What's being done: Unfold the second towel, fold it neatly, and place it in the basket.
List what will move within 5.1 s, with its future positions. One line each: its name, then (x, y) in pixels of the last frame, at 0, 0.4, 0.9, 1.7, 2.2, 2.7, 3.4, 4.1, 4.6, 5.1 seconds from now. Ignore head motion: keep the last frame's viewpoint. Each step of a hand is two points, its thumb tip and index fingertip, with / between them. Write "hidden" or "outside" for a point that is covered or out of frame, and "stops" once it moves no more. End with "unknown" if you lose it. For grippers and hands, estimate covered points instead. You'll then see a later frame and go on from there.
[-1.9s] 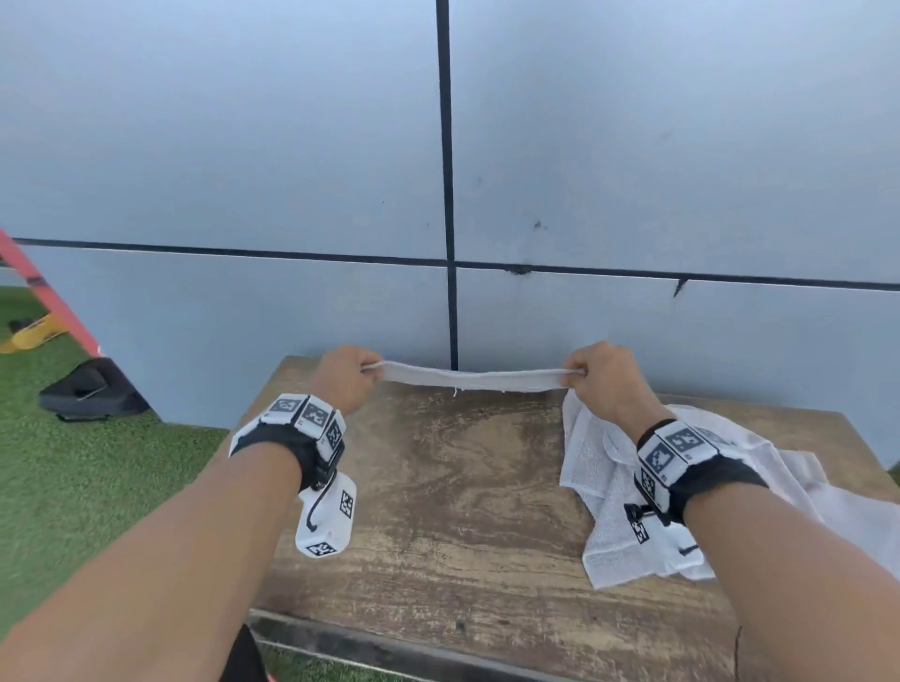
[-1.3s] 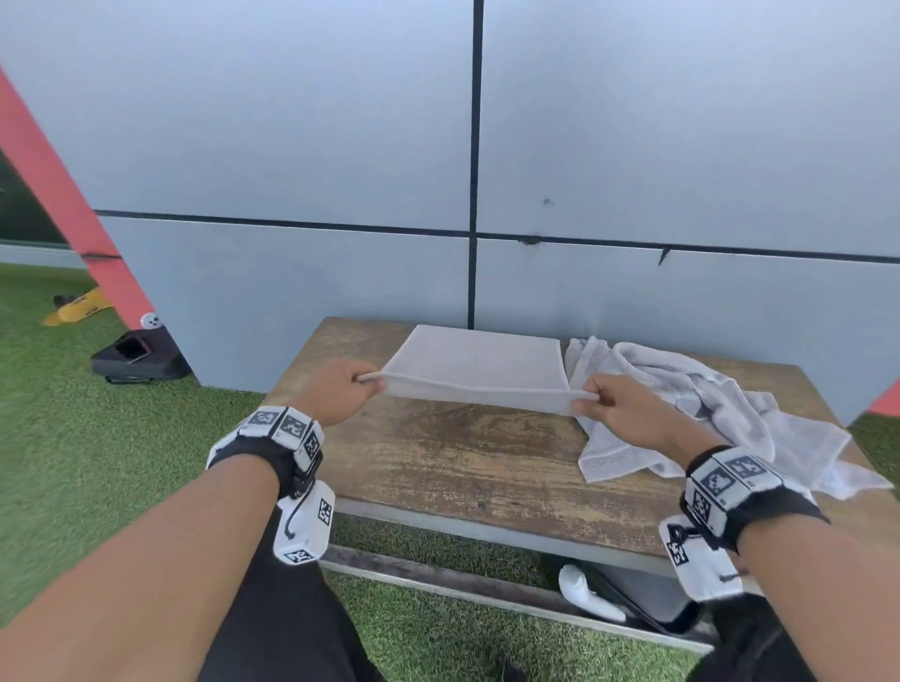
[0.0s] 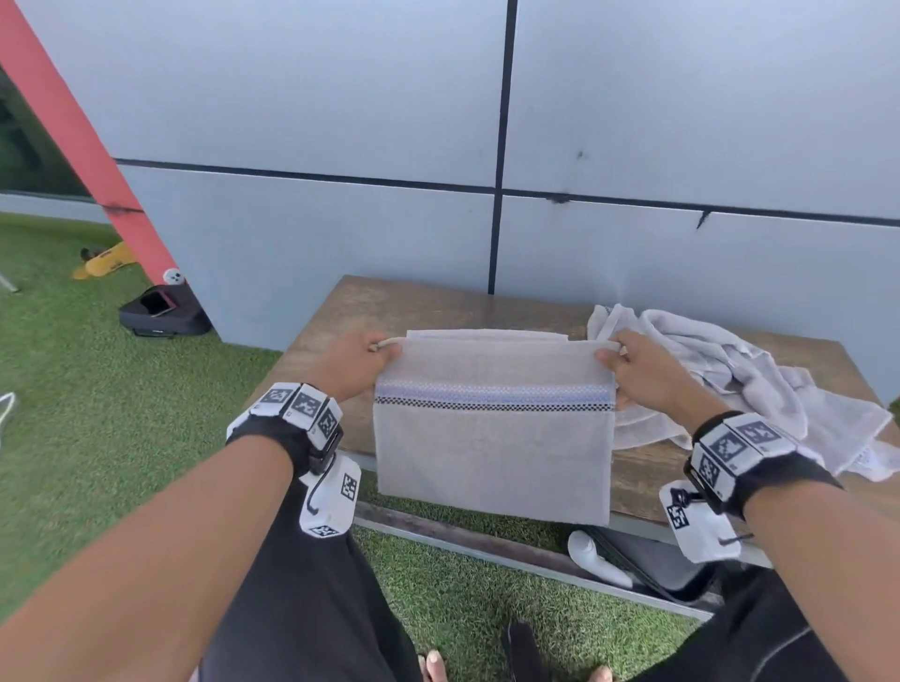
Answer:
light grey towel with checkered stripe: (492, 426) (491, 399) (491, 404) (491, 399) (491, 385) (496, 343) (479, 374) (479, 399) (480, 401) (487, 422)
left hand: (396, 346)/(397, 360) (407, 314)/(404, 325) (419, 328)/(414, 334) (416, 330)/(414, 328) (407, 329)/(398, 322) (400, 255)/(395, 238) (383, 404)/(382, 395) (388, 360)/(386, 365) (397, 366)/(397, 363) (397, 384)/(390, 382)
right hand: (598, 351)/(606, 363) (577, 325)/(582, 333) (563, 335)/(565, 337) (565, 333)/(559, 327) (575, 315)/(572, 313) (607, 247)/(598, 246) (590, 396)/(590, 396) (569, 358)/(566, 362) (558, 361)/(554, 364) (570, 381)/(565, 391)

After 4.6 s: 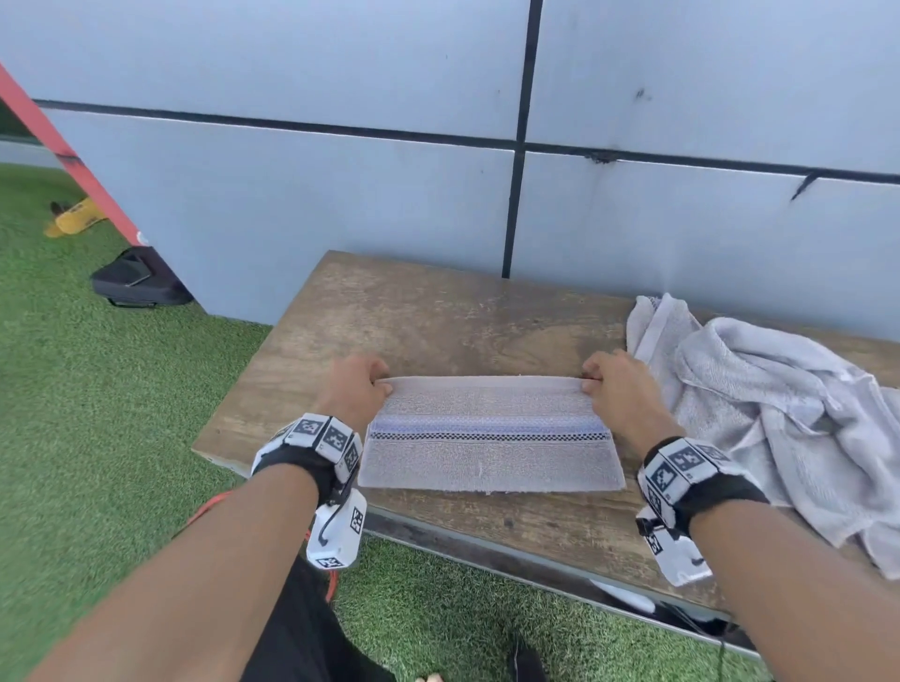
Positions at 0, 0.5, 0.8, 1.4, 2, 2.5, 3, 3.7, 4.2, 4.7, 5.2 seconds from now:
light grey towel with checkered stripe: (489, 433) (498, 466) (499, 493) (493, 439) (494, 449) (501, 449) (493, 439) (493, 439) (493, 439) (493, 439) (492, 446)
left hand: (387, 384)/(387, 380) (386, 409)/(378, 408) (383, 422)/(373, 423) (372, 458)/(375, 423) (372, 450)/(356, 458) (398, 443)/(382, 411) (487, 432)/(482, 389) (453, 432)/(433, 389) (495, 427)/(487, 385) (478, 426)/(465, 384) (450, 427)/(423, 386)
right hand: (590, 381)/(585, 383) (605, 410)/(599, 422) (616, 430)/(612, 433) (635, 446)/(636, 449) (631, 440)/(650, 467) (611, 441)/(621, 432) (497, 431)/(499, 387) (534, 431)/(571, 385) (508, 416)/(515, 376) (529, 425)/(546, 383) (552, 429)/(582, 397)

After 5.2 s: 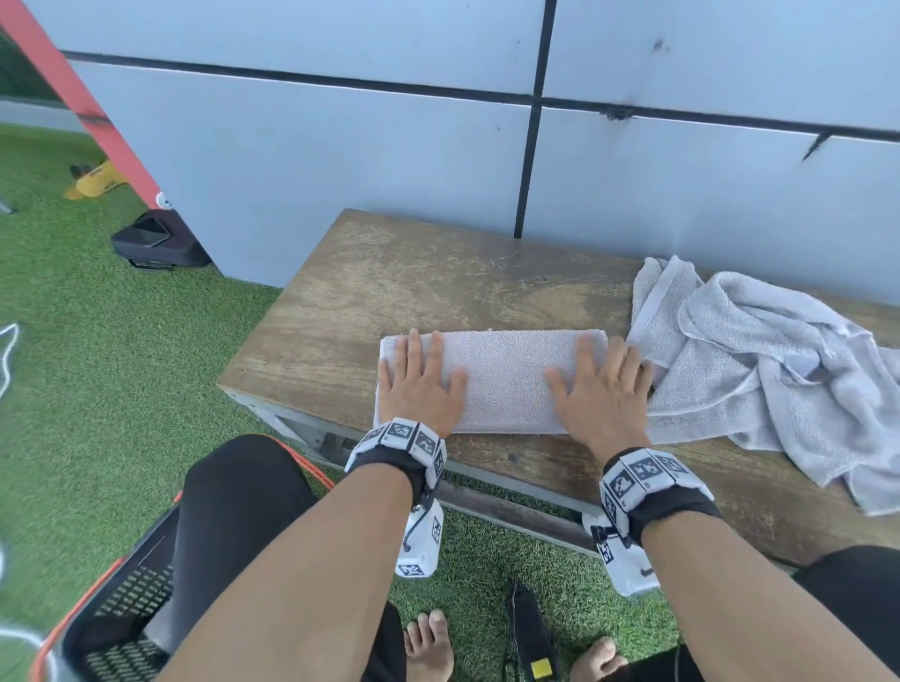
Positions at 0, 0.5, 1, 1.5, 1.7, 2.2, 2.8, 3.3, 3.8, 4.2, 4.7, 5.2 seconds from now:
light grey towel with checkered stripe: (499, 381) (514, 388) (521, 407) (526, 417) (530, 407) (514, 400) (522, 388) (523, 381) (504, 377) (464, 355) (464, 359) (469, 377)
left hand: (460, 370)/(435, 333) (455, 396)/(436, 382) (432, 470)/(494, 395) (447, 457)/(501, 410) (482, 439)/(490, 421) (463, 371)/(439, 420) (483, 351)/(470, 382) (480, 341)/(468, 377) (475, 323)/(461, 320) (532, 375)/(500, 343) (548, 404)/(520, 353) (483, 355)/(482, 318)
right hand: (557, 374)/(587, 346) (565, 405)/(555, 378) (590, 448)/(560, 386) (591, 478)/(564, 405) (577, 508)/(559, 411) (555, 417)/(546, 407) (556, 376)/(565, 406) (561, 367)/(572, 399) (564, 392)/(542, 393) (569, 403)/(548, 366) (562, 398)/(545, 375) (487, 353)/(491, 323)

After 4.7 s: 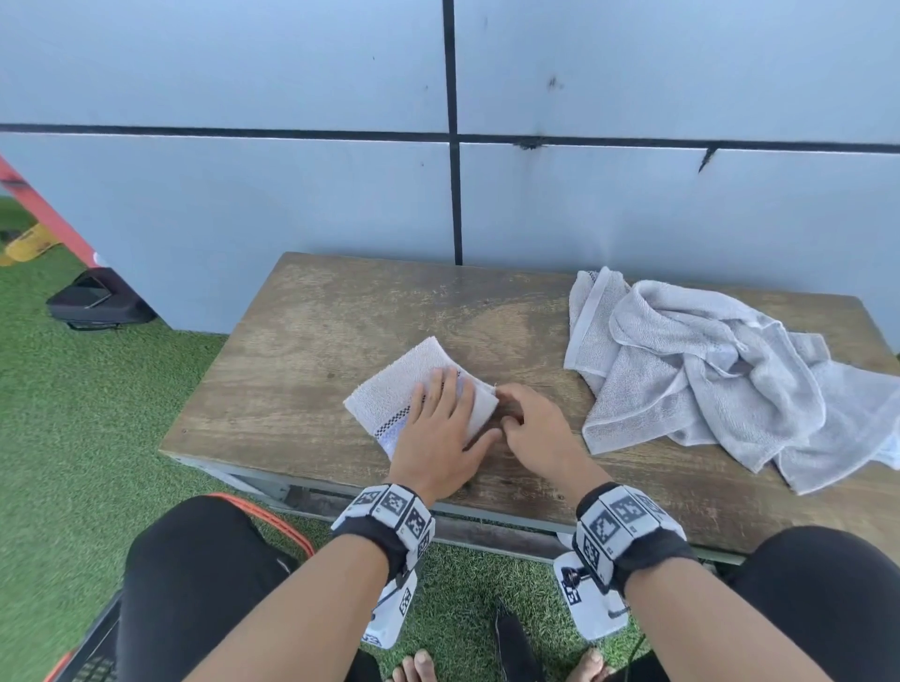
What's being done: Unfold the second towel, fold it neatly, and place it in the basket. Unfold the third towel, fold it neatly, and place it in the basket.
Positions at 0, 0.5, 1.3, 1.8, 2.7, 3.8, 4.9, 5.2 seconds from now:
light grey towel with checkered stripe: (408, 392) (417, 409) (427, 411) (429, 429) (131, 449) (177, 621) (129, 622) (129, 622)
left hand: (494, 427)/(465, 378) (429, 385)/(425, 348) (406, 389)/(389, 354) (419, 419)/(350, 406) (83, 405)/(75, 388) (175, 640)/(172, 638) (90, 565)/(89, 562) (67, 436)/(63, 455)
right hand: (509, 419)/(491, 398) (431, 384)/(434, 352) (449, 393)/(459, 357) (460, 413)/(485, 376) (242, 378)/(259, 320) (210, 594)/(212, 588) (22, 550)/(43, 535) (19, 403)/(22, 427)

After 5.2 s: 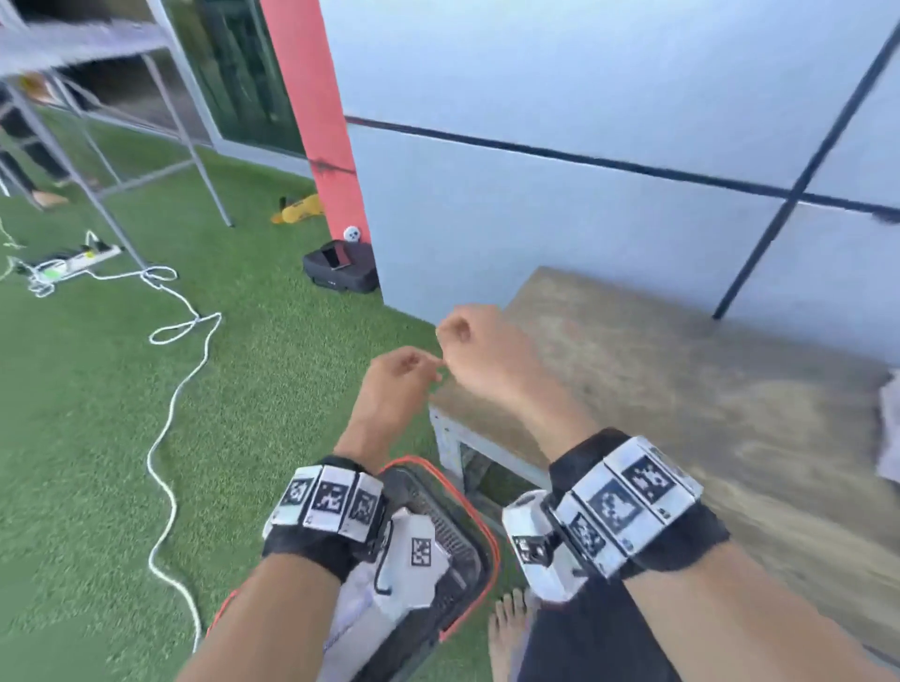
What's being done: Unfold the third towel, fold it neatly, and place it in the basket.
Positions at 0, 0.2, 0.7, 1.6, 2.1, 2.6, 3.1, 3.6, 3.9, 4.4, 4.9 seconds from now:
left hand: (433, 366)/(438, 381) (561, 349)/(572, 367) outside outside outside outside outside outside/(874, 406) outside/(843, 489) outside/(842, 485) outside
right hand: (445, 330)/(438, 349) (594, 329)/(585, 356) outside outside outside outside outside outside outside outside outside

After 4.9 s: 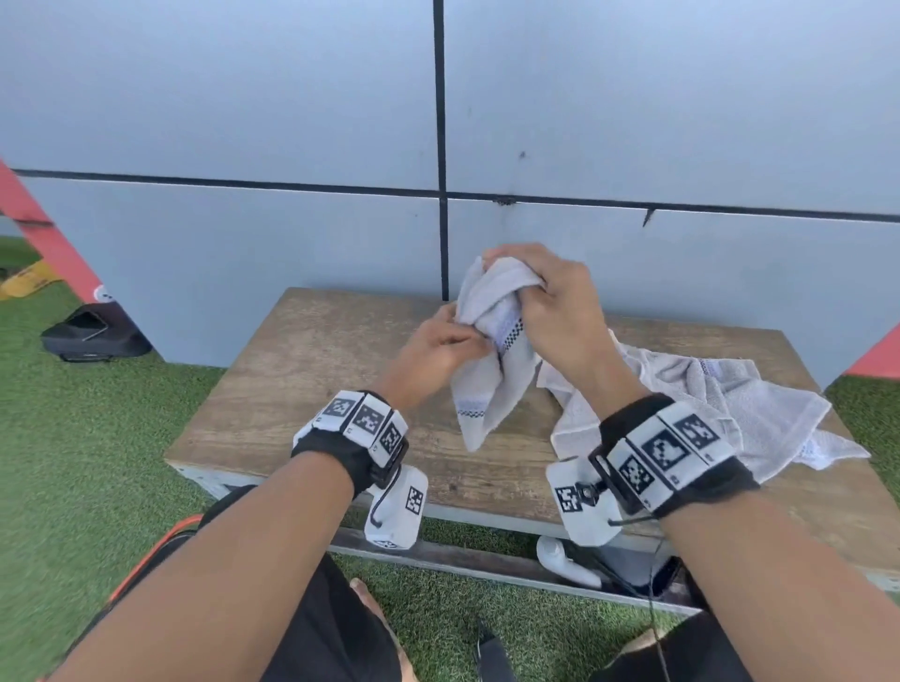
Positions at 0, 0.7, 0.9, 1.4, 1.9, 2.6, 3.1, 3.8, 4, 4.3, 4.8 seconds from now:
light grey towel with checkered stripe: (495, 345) (408, 416) (412, 414) (426, 361) (455, 250) (438, 240) (442, 268) (440, 349) (439, 365) (436, 401) (442, 458)
left hand: (491, 345)/(494, 355) (342, 391)/(342, 412) (363, 392)/(367, 407) (393, 322)/(378, 333) (391, 205)/(386, 224) (358, 201)/(368, 211) (349, 253)/(355, 257) (336, 372)/(315, 385) (325, 378)/(306, 394) (317, 383)/(315, 397) (332, 441)/(333, 462)
right hand: (529, 286)/(493, 261) (503, 407)/(536, 404) (490, 376)/(508, 392) (467, 339)/(493, 343) (529, 218)/(531, 235) (510, 213)/(513, 230) (528, 259)/(527, 275) (547, 384)/(566, 411) (555, 396)/(574, 428) (565, 410)/(555, 427) (553, 458)/(553, 475)

